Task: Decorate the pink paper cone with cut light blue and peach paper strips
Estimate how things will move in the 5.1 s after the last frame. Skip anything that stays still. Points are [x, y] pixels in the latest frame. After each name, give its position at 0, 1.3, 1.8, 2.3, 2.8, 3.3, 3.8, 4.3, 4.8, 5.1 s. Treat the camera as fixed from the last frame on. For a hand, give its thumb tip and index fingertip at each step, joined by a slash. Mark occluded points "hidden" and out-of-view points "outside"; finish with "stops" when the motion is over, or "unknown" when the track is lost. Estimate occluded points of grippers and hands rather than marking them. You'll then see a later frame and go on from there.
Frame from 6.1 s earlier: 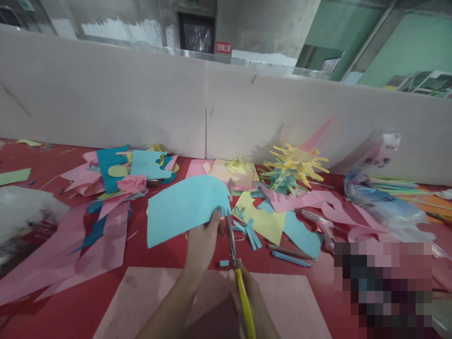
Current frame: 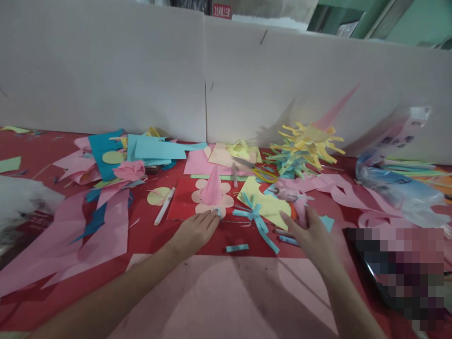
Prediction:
short light blue paper strip: [220, 213] [203, 223] [210, 225] [205, 224] [199, 223] [212, 224] stops
left hand: [211, 224]/[221, 218] [192, 213]/[200, 212] [197, 227]/[209, 224] [196, 221]/[207, 222] [208, 214]/[212, 216] [213, 211]/[212, 211] [215, 210]/[212, 209] [205, 231]/[210, 217] [207, 228]/[212, 219] [208, 227]/[212, 217]

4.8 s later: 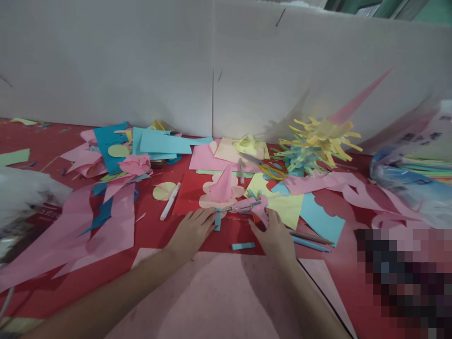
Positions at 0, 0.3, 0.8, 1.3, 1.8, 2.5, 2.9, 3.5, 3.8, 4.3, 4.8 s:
pink glue gun: [254, 205] [254, 205] [264, 200] [277, 195] [270, 198] [269, 199] [276, 196] [276, 195] [252, 199] [243, 199] [246, 201]
short light blue paper strip: [218, 220] [219, 220] [219, 220] [211, 210] [199, 207] stops
short light blue paper strip: [243, 246] [243, 246] [243, 246] [243, 246] [243, 246] [230, 244] [223, 243] [223, 241] stops
short light blue paper strip: hidden hidden hidden hidden hidden hidden hidden hidden [210, 218] [215, 201] [216, 203]
left hand: [213, 224]/[217, 215] [214, 223]/[218, 214] [213, 195]/[215, 191] [230, 173]/[228, 163] [213, 187]/[212, 181] [240, 246]/[240, 248] [219, 238]/[231, 234] [243, 223]/[247, 220] [198, 221]/[210, 217] [204, 206]/[213, 204] [208, 207]/[212, 206]
right hand: [253, 220]/[262, 211] [254, 220]/[263, 211] [262, 214]/[273, 205] [273, 209]/[281, 205] [266, 212]/[278, 203] [265, 212]/[276, 205] [272, 209]/[282, 203] [271, 208]/[283, 203] [253, 213]/[263, 203] [248, 214]/[254, 204] [247, 215]/[256, 206]

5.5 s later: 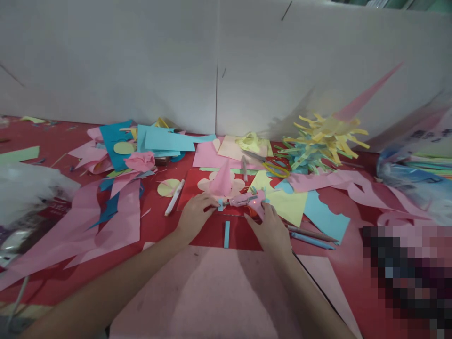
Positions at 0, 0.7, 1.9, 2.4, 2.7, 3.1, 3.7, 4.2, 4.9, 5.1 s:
pink glue gun: [250, 200] [255, 199] [278, 193] [292, 189] [294, 189] [298, 189] [271, 192] [268, 191] [264, 193] [257, 195]
short light blue paper strip: [220, 203] [219, 213] [220, 211] [205, 196] [210, 198] [202, 200] stops
left hand: [217, 208]/[220, 209] [213, 210]/[220, 210] [228, 172]/[222, 161] [228, 164]/[226, 158] [228, 171]/[226, 163] [257, 205]/[255, 204] [217, 207]/[223, 210] [220, 210]/[224, 204] [211, 222]/[228, 213] [211, 211]/[218, 204]
right hand: [250, 214]/[260, 204] [254, 212]/[265, 203] [272, 205]/[282, 203] [285, 201]/[293, 206] [287, 201]/[294, 205] [290, 201]/[296, 207] [267, 204]/[276, 201] [263, 204]/[272, 201] [260, 206]/[269, 202] [257, 209]/[266, 200]

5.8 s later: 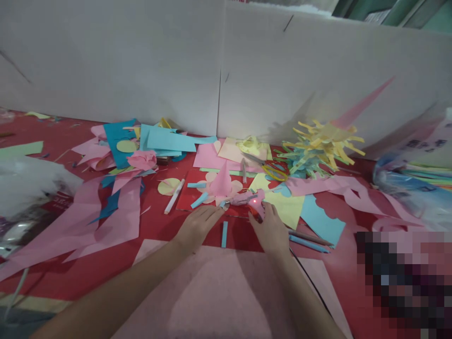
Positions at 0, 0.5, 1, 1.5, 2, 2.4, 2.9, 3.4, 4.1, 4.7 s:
pink glue gun: [249, 199] [258, 198] [262, 198] [259, 198] [255, 199] [250, 199] [251, 200] [265, 197] [236, 199] [230, 198]
short light blue paper strip: [222, 204] [223, 206] [223, 209] stops
left hand: [215, 219]/[225, 212] [220, 223]/[230, 219] [218, 216]/[227, 210] [222, 207]/[225, 200] [223, 210]/[225, 208] [221, 213]/[224, 207] [221, 211]/[222, 203] [220, 212]/[224, 205] [201, 197]/[202, 198] [198, 197]/[201, 196]
right hand: [253, 212]/[260, 203] [258, 212]/[268, 204] [261, 211]/[271, 203] [258, 211]/[268, 203] [255, 212]/[264, 203] [252, 212]/[260, 203] [254, 212]/[263, 204] [264, 210]/[274, 203] [238, 212]/[247, 204] [232, 212]/[238, 205]

